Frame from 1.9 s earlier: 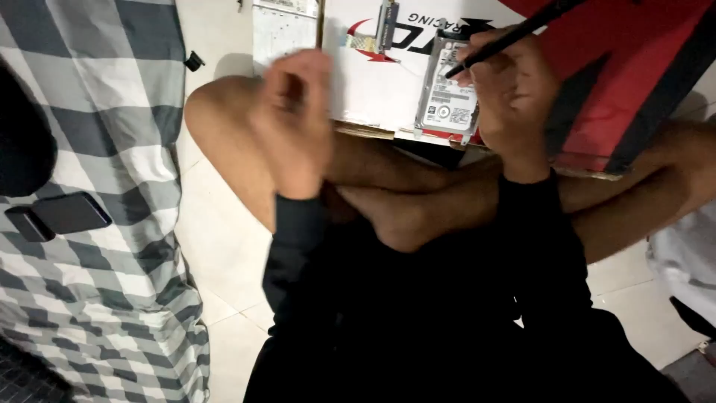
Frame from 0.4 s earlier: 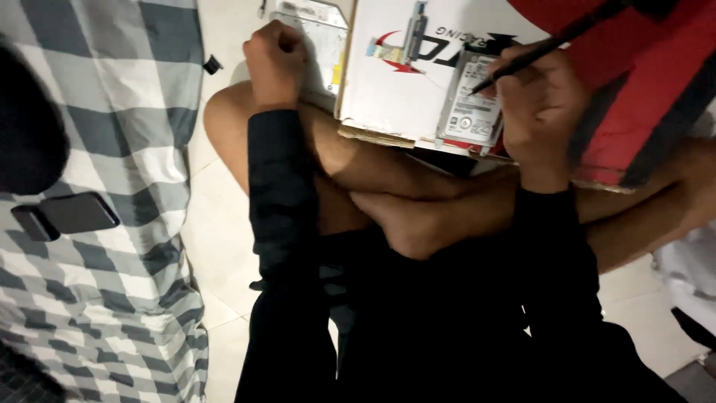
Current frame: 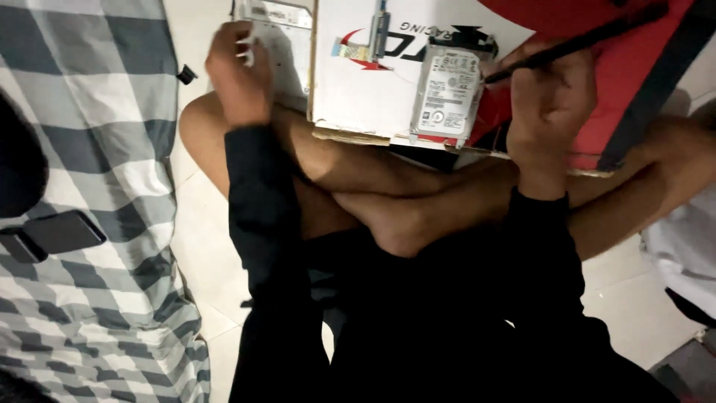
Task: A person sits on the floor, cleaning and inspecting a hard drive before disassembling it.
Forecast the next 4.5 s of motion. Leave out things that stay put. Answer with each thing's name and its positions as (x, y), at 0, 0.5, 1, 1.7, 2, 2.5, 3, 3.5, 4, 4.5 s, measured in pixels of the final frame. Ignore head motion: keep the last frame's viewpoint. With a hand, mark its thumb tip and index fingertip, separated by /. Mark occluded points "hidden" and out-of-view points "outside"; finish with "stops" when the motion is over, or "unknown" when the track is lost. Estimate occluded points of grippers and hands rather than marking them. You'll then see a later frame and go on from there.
black pen-style screwdriver: (573, 45) (542, 62) (535, 70) (524, 89) (531, 80) (531, 97) (525, 92) (526, 81) (519, 91) (534, 76)
left hand: (251, 45)/(252, 27) (477, 132)/(474, 78) (472, 137)/(475, 87) (543, 94)/(568, 85) (556, 93)/(557, 76) (586, 117)/(559, 101) (574, 110)/(588, 71) (538, 87)/(585, 57) (554, 102)/(551, 85) (463, 105)/(475, 85)
right hand: (525, 63)/(530, 58) (510, 83)/(511, 70) (503, 88)/(500, 80) (495, 96)/(490, 100) (501, 89)/(490, 80) (491, 87)/(504, 86) (498, 81)/(484, 96) (503, 85)/(480, 100) (476, 94)/(478, 102) (485, 86)/(485, 87)

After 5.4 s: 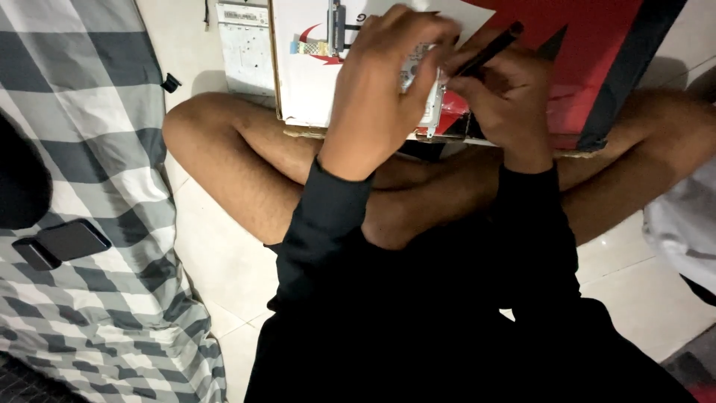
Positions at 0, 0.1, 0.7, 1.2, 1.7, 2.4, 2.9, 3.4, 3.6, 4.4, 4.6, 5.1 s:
black pen-style screwdriver: (486, 54) (485, 53) (508, 41) (517, 36) (515, 35) (514, 28) (494, 31) (486, 36) (484, 36) (474, 44) (473, 52) (497, 35)
left hand: (430, 51)/(449, 40) (417, 74)/(431, 71) (428, 88)/(437, 86) (433, 74)/(440, 64) (436, 72)/(438, 64) (438, 86)/(443, 81) (422, 89)/(434, 85) (421, 87)/(432, 86) (425, 82)/(440, 75) (472, 64)/(484, 22) (485, 73)/(492, 26) (427, 77)/(438, 57)
right hand: (448, 72)/(446, 72) (446, 72)/(447, 63) (463, 59)/(459, 52) (469, 58)/(473, 46) (470, 57)/(471, 41) (468, 52)/(468, 40) (452, 55)/(452, 41) (448, 58)/(449, 46) (446, 65)/(447, 53) (461, 63)/(449, 70) (451, 67)/(449, 69) (479, 45)/(479, 38)

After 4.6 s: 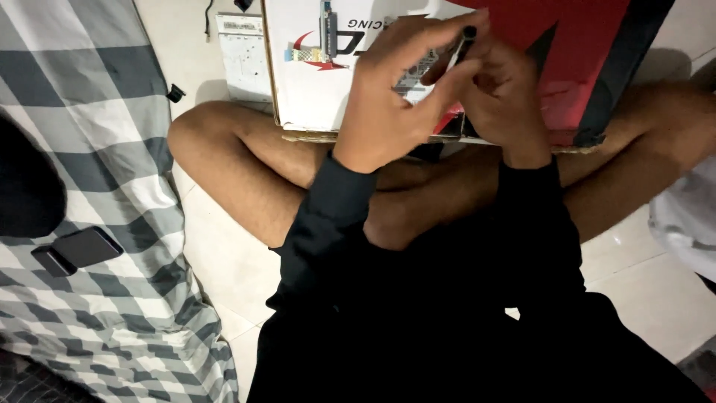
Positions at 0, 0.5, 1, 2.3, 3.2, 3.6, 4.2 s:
black pen-style screwdriver: (460, 50) (485, 32) (519, 13) outside outside (533, 1) (448, 74)
left hand: (470, 71)/(473, 24) (418, 76)/(428, 57) (444, 98)/(424, 38) (322, 57)/(322, 44) (239, 42)/(244, 39) (243, 52)/(247, 40) (356, 104)/(336, 89)
right hand: (442, 66)/(440, 68) (469, 43)/(468, 36) (520, 15)/(517, 6) outside (530, 6)/(539, 3) (517, 17)/(518, 13) (418, 85)/(413, 85)

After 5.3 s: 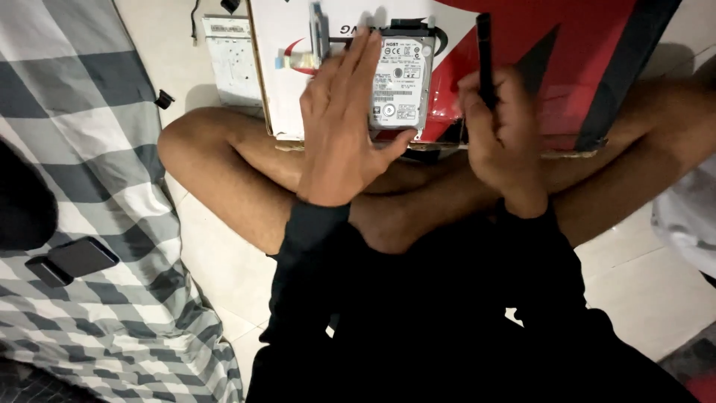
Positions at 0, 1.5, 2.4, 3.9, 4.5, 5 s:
black pen-style screwdriver: (486, 69) (461, 62) (486, 75) (478, 76) (479, 69) (487, 71)
silver laptop hard drive: (401, 82) (409, 76) (439, 86) stops
left hand: (415, 128)/(376, 43) (397, 115)/(424, 19) (433, 66)/(460, 47) (416, 112)/(456, 55) (424, 125)/(464, 51) (420, 113)/(458, 52)
right hand: (470, 93)/(464, 88) (433, 84)/(432, 69) (449, 94)/(470, 111) (451, 89)/(468, 107) (457, 84)/(456, 97) (456, 78)/(475, 100)

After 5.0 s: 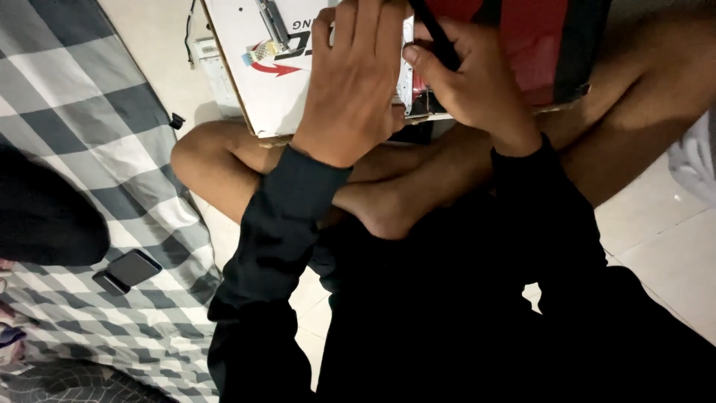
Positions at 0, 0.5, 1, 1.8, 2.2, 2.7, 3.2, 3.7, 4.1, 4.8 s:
black pen-style screwdriver: (436, 34) (461, 31) (486, 43) (481, 58) (471, 64) (441, 76) hidden hidden hidden (440, 90)
left hand: (383, 89)/(394, 19) (416, 104)/(400, 1) (398, 121)/(375, 72) (390, 113)/(381, 78) (386, 113)/(383, 78) (438, 102)/(455, 58) (452, 99)/(492, 87) (441, 121)/(462, 102) (433, 94)/(438, 102) (438, 107)/(460, 85)
right hand: (409, 48)/(430, 66) (438, 27)/(428, 30) (449, 58)/(442, 55) (442, 64)/(435, 69) (435, 71)/(428, 73) (448, 82)/(462, 103) (433, 78)/(454, 99) (432, 97)/(418, 80) (429, 97)/(422, 78) (432, 90)/(420, 89)

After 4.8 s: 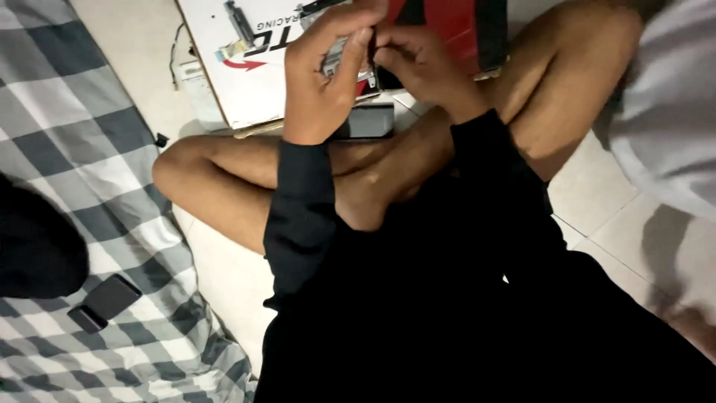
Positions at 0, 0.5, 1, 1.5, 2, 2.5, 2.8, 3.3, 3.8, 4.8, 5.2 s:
black pen-style screwdriver: (373, 43) (376, 38) (380, 34) (383, 30) (380, 29) (382, 21) (389, 12) (408, 4) outside outside outside
left hand: (363, 36)/(378, 18) (381, 33)/(377, 24) (369, 37)/(380, 14) (351, 67)/(358, 51) (367, 80)/(369, 68) (371, 75)/(370, 68) (368, 70)/(366, 70) (306, 90)/(298, 90) (170, 100)/(169, 97) (215, 84)/(218, 72) (204, 104)/(179, 105)
right hand: (371, 54)/(364, 61) (366, 70)/(362, 45) (371, 59)/(364, 65) (370, 55)/(363, 52) (370, 51)/(362, 47) (369, 50)/(362, 44) (370, 45)/(365, 37) (385, 34)/(386, 29) (404, 19)/(400, 14) (395, 23)/(392, 14) (405, 29)/(399, 20)

